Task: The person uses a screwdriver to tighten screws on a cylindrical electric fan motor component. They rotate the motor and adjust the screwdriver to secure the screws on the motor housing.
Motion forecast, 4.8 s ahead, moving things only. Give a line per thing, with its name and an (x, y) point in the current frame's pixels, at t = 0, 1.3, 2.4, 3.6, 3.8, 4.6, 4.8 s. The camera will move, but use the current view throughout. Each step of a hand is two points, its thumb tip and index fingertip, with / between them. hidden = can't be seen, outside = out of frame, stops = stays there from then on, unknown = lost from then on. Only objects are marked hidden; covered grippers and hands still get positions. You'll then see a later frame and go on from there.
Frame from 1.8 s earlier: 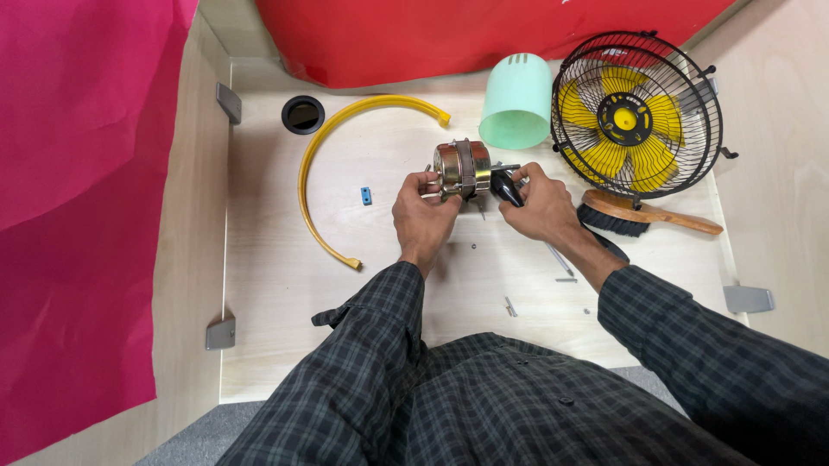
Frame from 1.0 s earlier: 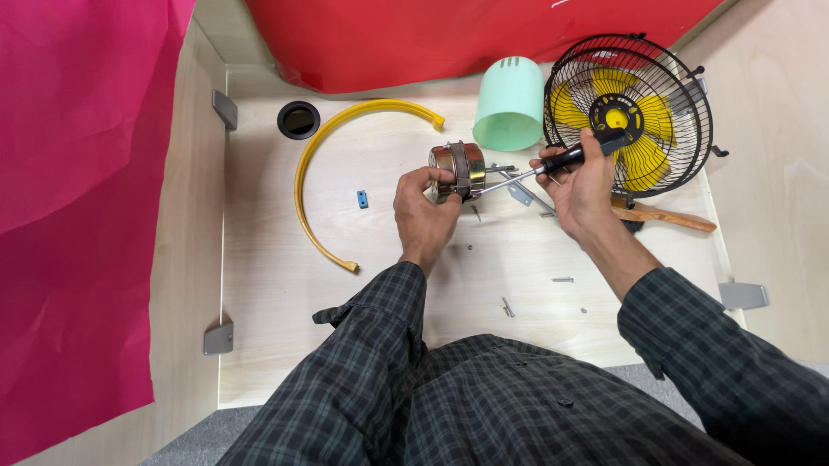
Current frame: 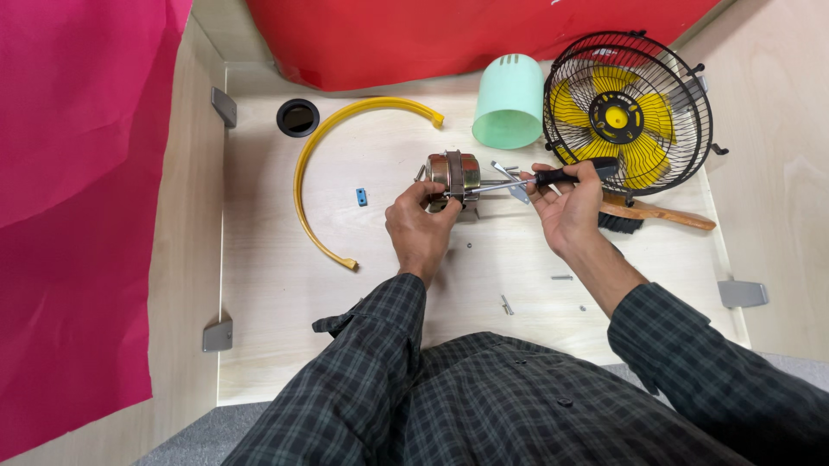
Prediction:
left hand: (455, 203)/(443, 190) (443, 206)/(441, 185) (453, 218)/(444, 184) (456, 217)/(444, 178) (457, 216)/(439, 173) (457, 217)/(444, 179) (459, 214)/(444, 192)
right hand: (571, 165)/(553, 168) (553, 179)/(551, 184) (549, 185)/(543, 187) (543, 182)/(548, 182) (540, 180)/(541, 179) (539, 178)/(547, 174) (545, 181)/(547, 180)

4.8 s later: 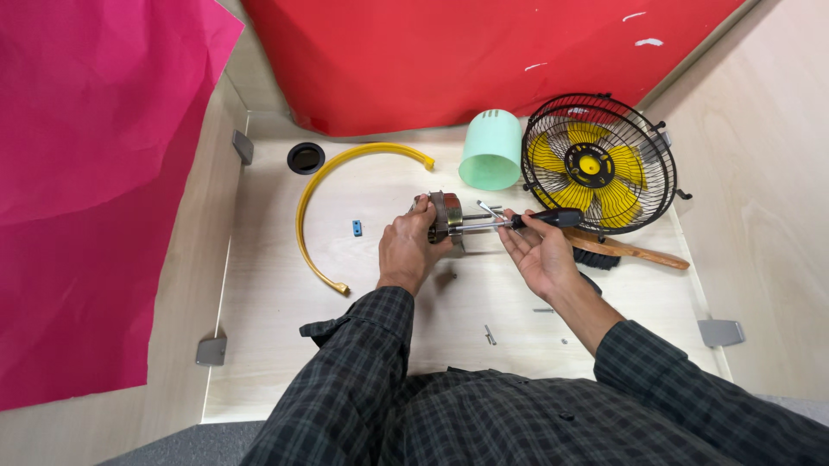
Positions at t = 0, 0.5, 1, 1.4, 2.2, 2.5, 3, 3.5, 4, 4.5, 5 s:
left hand: (447, 244)/(433, 223) (454, 251)/(438, 225) (453, 251)/(439, 218) (451, 252)/(438, 215) (452, 251)/(441, 217) (452, 251)/(441, 219) (453, 250)/(441, 219) (451, 250)/(439, 216) (432, 244)/(441, 220) (429, 249)/(441, 216) (443, 248)/(434, 214)
right hand: (525, 216)/(527, 215) (525, 212)/(527, 212) (525, 199)/(522, 205) (526, 205)/(527, 210) (530, 218)/(524, 224) (531, 221)/(527, 228) (535, 231)/(535, 231) (531, 214)/(523, 223) (527, 227)/(526, 227) stops

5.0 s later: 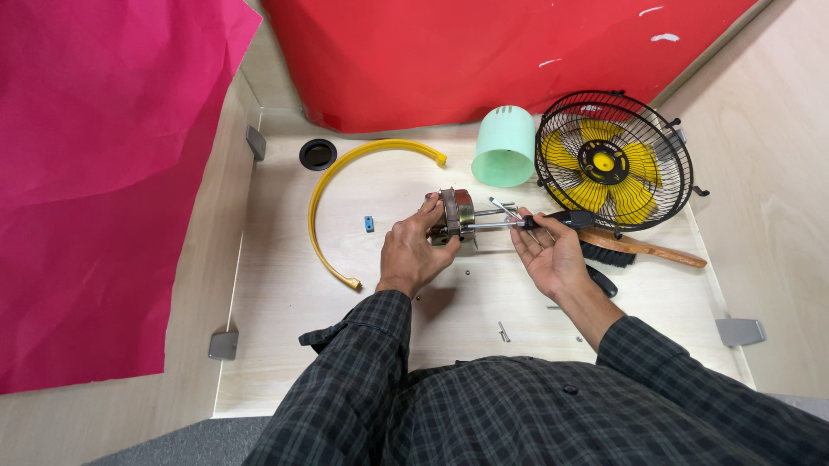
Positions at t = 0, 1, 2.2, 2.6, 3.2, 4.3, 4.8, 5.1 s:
black-handled screwdriver: (528, 223) (530, 220) (530, 220) (533, 218) (528, 213) (494, 229) (522, 210) (540, 207)
left hand: (452, 240)/(443, 207) (456, 245)/(445, 209) (456, 245)/(445, 211) (455, 243)/(444, 208) (448, 233)/(447, 204) (442, 239)/(442, 232) stops
right hand: (536, 217)/(538, 217) (541, 214)/(541, 210) (544, 207)/(534, 207) (542, 201)/(539, 213) (497, 206)/(499, 204) (463, 227)/(467, 233) (524, 183)/(513, 190) (562, 178)/(550, 194)

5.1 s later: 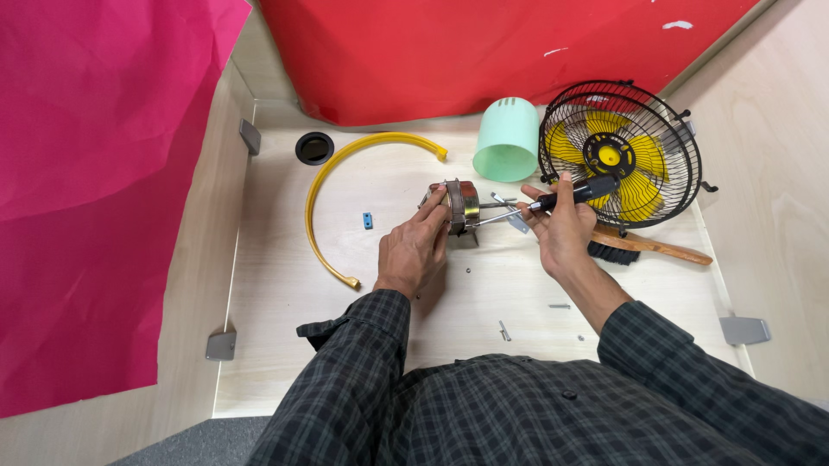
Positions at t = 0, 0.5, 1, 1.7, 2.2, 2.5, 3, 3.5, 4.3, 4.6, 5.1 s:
black-handled screwdriver: (543, 203) (536, 207) (534, 199) (540, 205) (549, 192) (529, 211) (501, 225) (498, 230) stops
left hand: (444, 229)/(444, 225) (443, 229)/(444, 225) (445, 226)/(444, 223) (446, 222)/(445, 218) (445, 221)/(444, 215) (446, 221)/(443, 216) (445, 222)/(443, 217) (448, 212)/(444, 182) (443, 229)/(443, 189) (444, 228)/(442, 191) (443, 226)/(443, 214)
right hand: (566, 174)/(553, 190) (558, 182)/(546, 198) (539, 190)/(541, 193) (548, 192)/(549, 187) (563, 176)/(565, 164) (489, 198)/(496, 202) (463, 220)/(467, 221) stops

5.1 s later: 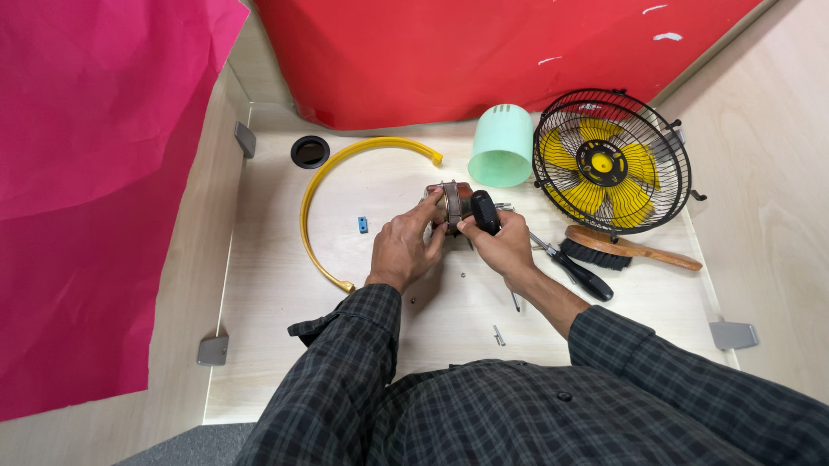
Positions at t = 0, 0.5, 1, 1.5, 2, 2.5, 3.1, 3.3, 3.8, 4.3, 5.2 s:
black-handled screwdriver: (495, 238) (495, 238) (495, 238) (494, 239) (494, 238) (523, 208) (543, 212) (541, 215) (539, 214) (533, 214) (531, 216)
left hand: (440, 233)/(441, 220) (441, 233)/(442, 225) (440, 234)/(441, 225) (442, 235)/(439, 228) (443, 231)/(440, 223) (442, 229)/(438, 227) (443, 229)/(446, 208) (443, 229)/(443, 192) (443, 231)/(443, 194) (437, 229)/(442, 190) (438, 232)/(444, 206)
right hand: (461, 225)/(465, 228) (461, 226)/(464, 230) (461, 225)/(463, 229) (461, 225)/(464, 229) (461, 226)/(465, 230) (536, 179)/(524, 193) (584, 179)/(561, 207) (581, 182)/(557, 211) (574, 182)/(553, 209) (547, 205)/(535, 207) (546, 209)/(542, 207)

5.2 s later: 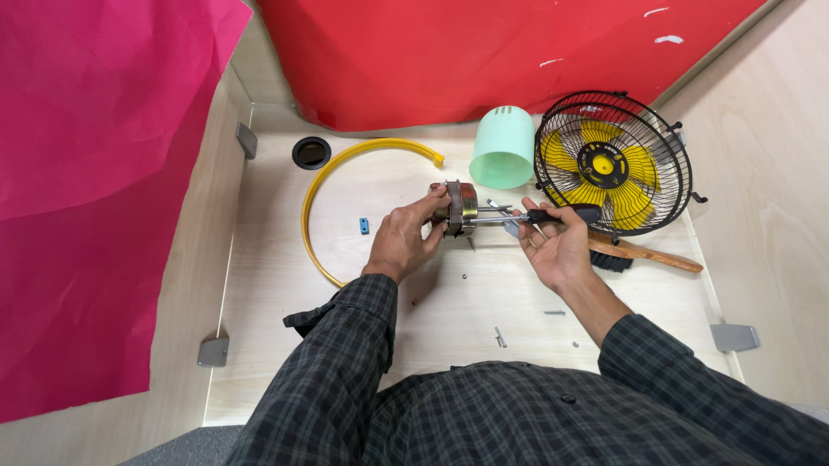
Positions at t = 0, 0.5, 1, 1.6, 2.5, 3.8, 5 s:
black-handled screwdriver: (535, 216) (536, 220) (538, 223) (539, 225) (564, 225) (497, 228) (498, 231)
left hand: (442, 231)/(448, 205) (442, 231)/(449, 204) (444, 230)/(450, 204) (445, 228)/(452, 202) (443, 230)/(445, 192) (445, 231)/(450, 187) (443, 231)/(450, 212)
right hand: (550, 210)/(546, 208) (548, 208)/(546, 210) (544, 202)/(544, 202) (541, 207)/(543, 210) (554, 193)/(555, 198) (463, 224)/(469, 227) (465, 226)/(471, 229)

